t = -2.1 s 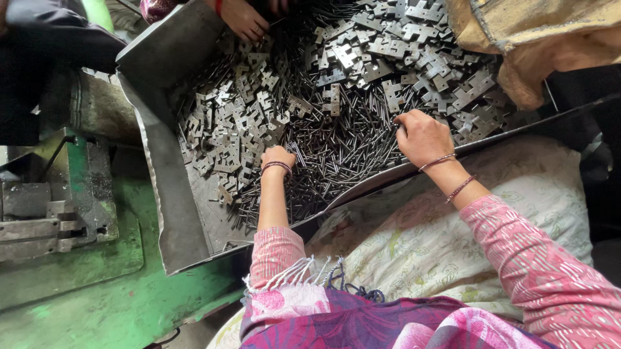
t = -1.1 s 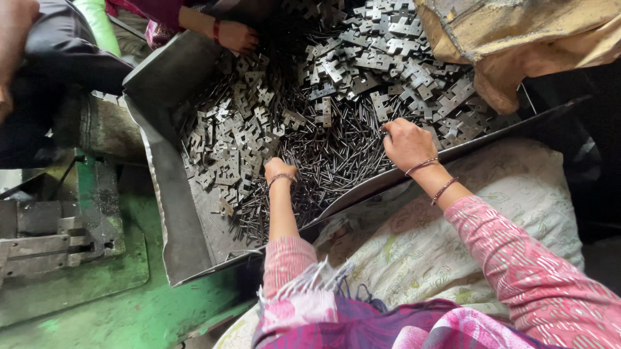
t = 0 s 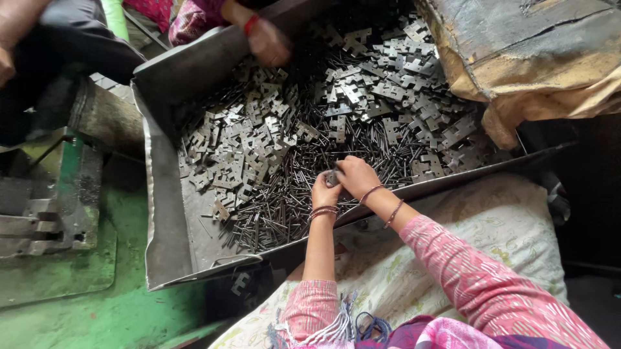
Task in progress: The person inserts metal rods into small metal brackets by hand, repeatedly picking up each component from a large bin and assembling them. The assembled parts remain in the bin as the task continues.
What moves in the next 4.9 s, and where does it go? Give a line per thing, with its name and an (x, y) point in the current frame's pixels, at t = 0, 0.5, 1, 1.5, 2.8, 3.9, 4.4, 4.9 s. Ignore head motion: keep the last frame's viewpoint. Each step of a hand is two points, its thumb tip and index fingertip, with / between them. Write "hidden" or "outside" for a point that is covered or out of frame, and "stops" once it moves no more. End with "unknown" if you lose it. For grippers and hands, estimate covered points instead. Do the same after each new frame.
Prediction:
notched metal hinge plate: hidden hidden (386, 125) (342, 160) (330, 174) hidden hidden hidden
left hand: (343, 181)/(335, 171) (339, 180)/(331, 166) (338, 178)/(327, 168) (320, 170)/(328, 172) (334, 176)/(327, 167) (278, 156)/(272, 145) (276, 163)/(271, 160) (283, 192)/(287, 181)
right hand: (336, 170)/(337, 163) (355, 151)/(353, 143) (393, 135)/(395, 132) (349, 172)/(352, 163) (341, 184)/(338, 170) (447, 67)/(445, 56) (385, 159)/(383, 150) (387, 162)/(385, 154)

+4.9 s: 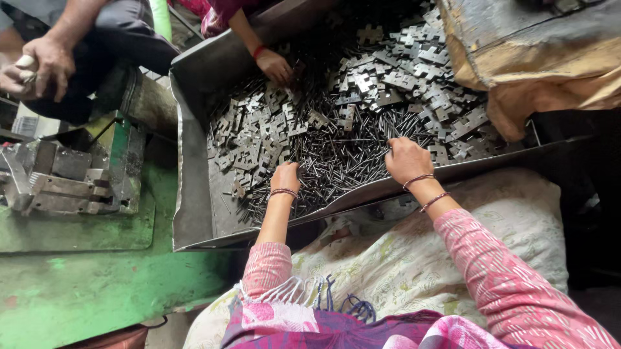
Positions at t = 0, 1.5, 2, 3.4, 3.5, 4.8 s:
notched metal hinge plate: hidden (285, 151) (321, 177) (322, 165) stops
left hand: (293, 176)/(298, 166) (293, 160)/(289, 150) (325, 174)/(323, 170) (328, 166)/(325, 161) (328, 166)/(325, 161) (331, 168)/(333, 162)
right hand: (391, 152)/(391, 145) (396, 154)/(398, 151) (382, 159)/(384, 156) (330, 156)/(317, 146) (330, 156)/(317, 147) (320, 158)/(312, 154)

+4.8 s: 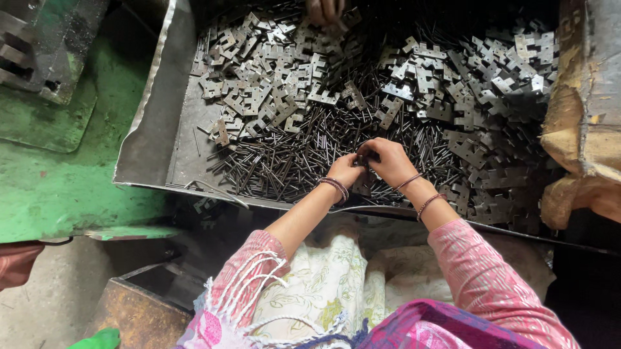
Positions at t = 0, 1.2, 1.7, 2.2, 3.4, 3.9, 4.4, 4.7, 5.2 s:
notched metal hinge plate: (360, 163) (349, 157) (358, 163) (363, 166) (400, 143) hidden hidden hidden hidden
notched metal hinge plate: (369, 157) (391, 161) (429, 143) (375, 147) (397, 140) hidden hidden hidden hidden
notched metal hinge plate: hidden hidden hidden hidden hidden hidden (212, 120) (266, 115) (383, 161)
left hand: (364, 168)/(367, 162) (364, 166)/(356, 155) (364, 163)/(364, 157) (355, 154)/(363, 152) (375, 149)/(378, 141) (257, 120)/(255, 117) (214, 125)/(207, 120) (264, 117)/(269, 110) (371, 167)/(383, 157)
right hand: (369, 160)/(361, 150) (398, 178)/(393, 158) (436, 147)/(435, 136) (380, 156)/(377, 142) (404, 153)/(410, 129) unknown

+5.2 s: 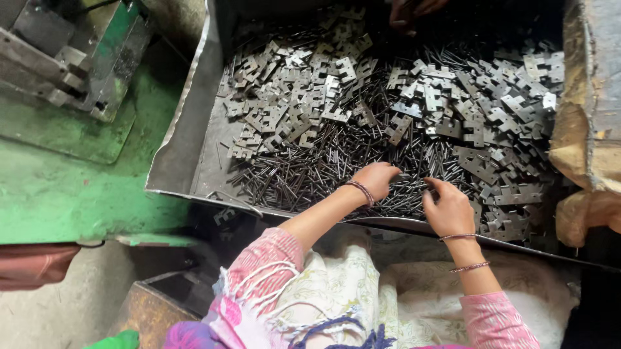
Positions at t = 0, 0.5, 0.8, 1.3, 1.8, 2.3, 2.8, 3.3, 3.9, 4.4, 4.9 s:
notched metal hinge plate: (400, 175) (401, 182) (401, 182) (401, 182) (401, 182) (401, 182) (401, 182) (400, 181) (399, 179) (411, 157) (374, 162)
notched metal hinge plate: hidden hidden hidden hidden (322, 129) (378, 168) (357, 142) (386, 176) (373, 172) (373, 172) (370, 161)
left hand: (387, 182)/(399, 172) (311, 151)/(313, 152) (292, 141)/(298, 132) (290, 137)/(292, 127) (323, 142)/(322, 127) (371, 169)/(379, 160) (355, 154)/(355, 141) (390, 190)/(390, 177) (374, 173)/(374, 163) stops
right hand: (427, 191)/(428, 180) (424, 191)/(424, 181) (424, 193)/(423, 184) (426, 192)/(425, 184) (427, 192)/(426, 185) (428, 190)/(426, 184) (428, 195)/(427, 187) (398, 172)/(400, 156) (413, 182)/(415, 172) (411, 168)/(413, 162) (375, 184)/(375, 169)

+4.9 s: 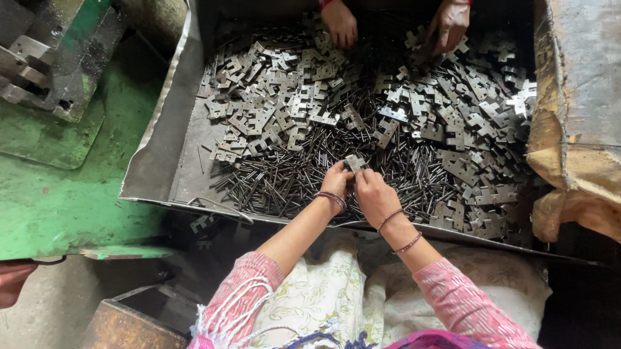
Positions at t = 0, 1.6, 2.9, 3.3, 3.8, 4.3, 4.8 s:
notched metal hinge plate: hidden (264, 134) (352, 158) (353, 169) (354, 165) stops
notched metal hinge plate: hidden hidden hidden hidden (385, 118) (386, 145) (352, 153)
left hand: (353, 172)/(356, 161) (262, 146)/(257, 140) (354, 161)/(351, 153) (348, 162)/(347, 154) stops
right hand: (360, 185)/(360, 171) (497, 119)/(501, 97) (363, 174)/(365, 166) (378, 157)/(379, 153) (396, 135)/(383, 125) (388, 152)/(389, 142) (354, 162)/(355, 141)

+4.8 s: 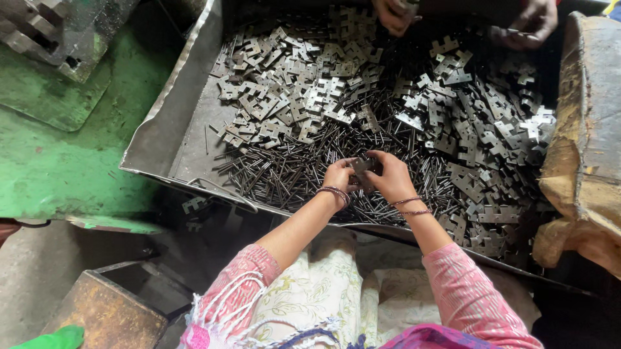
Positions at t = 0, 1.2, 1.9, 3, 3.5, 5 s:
notched metal hinge plate: (360, 174) (612, 131) hidden hidden hidden hidden
notched metal hinge plate: (366, 164) (614, 128) hidden hidden hidden hidden
left hand: (354, 169)/(359, 161) (373, 182)/(378, 176) (281, 117)/(282, 113) (367, 176)/(370, 167) (365, 180)/(370, 170) (365, 180)/(372, 166)
right hand: (366, 173)/(370, 152) (597, 148)/(610, 131) (526, 140)/(530, 123) (379, 175)/(379, 164) (448, 172)/(450, 167) (373, 186)/(380, 164)

